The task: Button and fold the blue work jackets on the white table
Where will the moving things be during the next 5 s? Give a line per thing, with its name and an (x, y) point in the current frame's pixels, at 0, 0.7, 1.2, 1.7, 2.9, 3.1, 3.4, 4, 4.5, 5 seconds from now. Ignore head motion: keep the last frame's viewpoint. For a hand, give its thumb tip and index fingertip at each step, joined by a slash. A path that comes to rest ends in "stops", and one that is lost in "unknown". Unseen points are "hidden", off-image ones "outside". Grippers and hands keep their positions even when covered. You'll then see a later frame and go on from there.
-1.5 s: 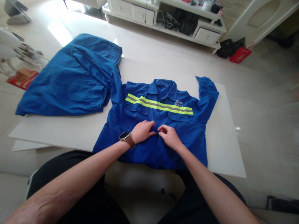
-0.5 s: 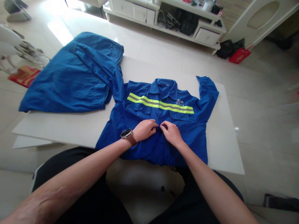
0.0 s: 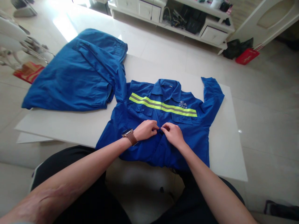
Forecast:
blue work jacket with yellow reflective stripe: (160, 124) (161, 124) (160, 124) (161, 124) (160, 125) (160, 125) (160, 125) (162, 126) (160, 130) (161, 130)
left hand: (155, 131)/(157, 133) (156, 129)/(160, 129) (156, 130)/(161, 130) (157, 129)/(162, 129) (155, 130)/(155, 130) (154, 130)/(154, 131) (154, 131)/(154, 132) (155, 131)/(154, 132) (159, 130)/(158, 126) (161, 128)/(159, 124)
right hand: (162, 128)/(161, 129) (161, 132)/(160, 130) (163, 130)/(161, 130) (165, 128)/(162, 127) (160, 130)/(159, 122) (163, 128)/(162, 121) (160, 130)/(159, 127) (169, 126)/(166, 122) (162, 127)/(162, 127) (163, 126)/(161, 126)

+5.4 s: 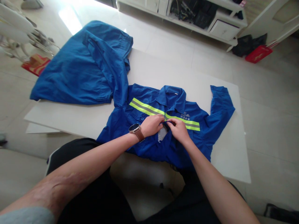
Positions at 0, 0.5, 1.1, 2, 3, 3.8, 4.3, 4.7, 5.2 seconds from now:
blue work jacket with yellow reflective stripe: (164, 127) (165, 128) (164, 127) (169, 115) (162, 127) (169, 132) stops
left hand: (161, 124)/(163, 125) (162, 126)/(166, 127) (148, 133)/(152, 118) (149, 144)/(150, 129) (73, 129)/(90, 122) (116, 139)/(119, 143) (134, 171)/(133, 173) (131, 181)/(131, 183) (130, 180)/(134, 180)
right hand: (167, 122)/(165, 122) (167, 122)/(166, 123) (172, 140)/(179, 126) (181, 146)/(182, 134) (167, 165)/(165, 155) (235, 175)/(226, 168) (158, 191)/(156, 185) (157, 184)/(154, 177) (156, 185)/(153, 179)

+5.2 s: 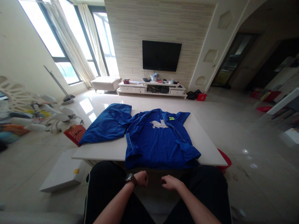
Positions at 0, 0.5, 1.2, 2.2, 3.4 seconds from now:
left hand: (144, 187)/(147, 187) (146, 187)/(148, 187) (147, 185)/(149, 185) (147, 183)/(152, 179) (147, 182)/(151, 177)

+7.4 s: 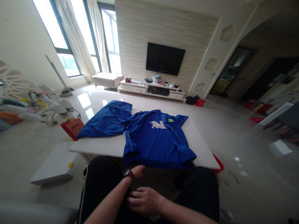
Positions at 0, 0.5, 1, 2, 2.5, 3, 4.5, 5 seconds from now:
left hand: (141, 176)/(146, 174) (145, 162)/(145, 160) (140, 159)/(140, 156) (139, 159)/(139, 157) (139, 159)/(138, 156) (137, 153)/(139, 155) (139, 159)/(139, 156) (139, 159)/(139, 156)
right hand: (133, 212)/(127, 207) (130, 207)/(121, 203) (128, 204)/(121, 202) (129, 198)/(123, 198) (130, 194)/(124, 195) (130, 193)/(123, 195) (131, 201)/(121, 201) (126, 208)/(117, 209)

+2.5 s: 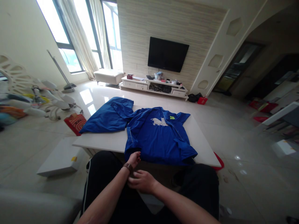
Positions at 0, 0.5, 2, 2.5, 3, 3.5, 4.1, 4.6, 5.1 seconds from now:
right hand: (132, 188)/(126, 188) (131, 186)/(124, 187) (133, 193)/(123, 193) (128, 200)/(119, 200) (124, 207)/(116, 207) (125, 211)/(115, 211) (124, 215)/(115, 214) outside/(111, 223) (123, 217)/(114, 215)

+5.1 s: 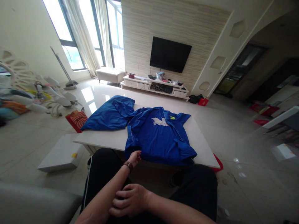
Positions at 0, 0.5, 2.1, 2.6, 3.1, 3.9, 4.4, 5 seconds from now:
blue work jacket with yellow reflective stripe: (158, 136) (158, 136) (158, 136) (159, 136) (160, 134) (163, 136) (163, 134) (158, 128)
left hand: (141, 153)/(140, 152) (141, 154)/(141, 152) (142, 154)/(142, 152) (141, 152)/(140, 152) (132, 141)/(132, 141) (146, 149)/(145, 142) (146, 149)/(145, 142) (147, 139)/(146, 133)
right hand: (122, 214)/(113, 211) (120, 214)/(110, 220) unknown

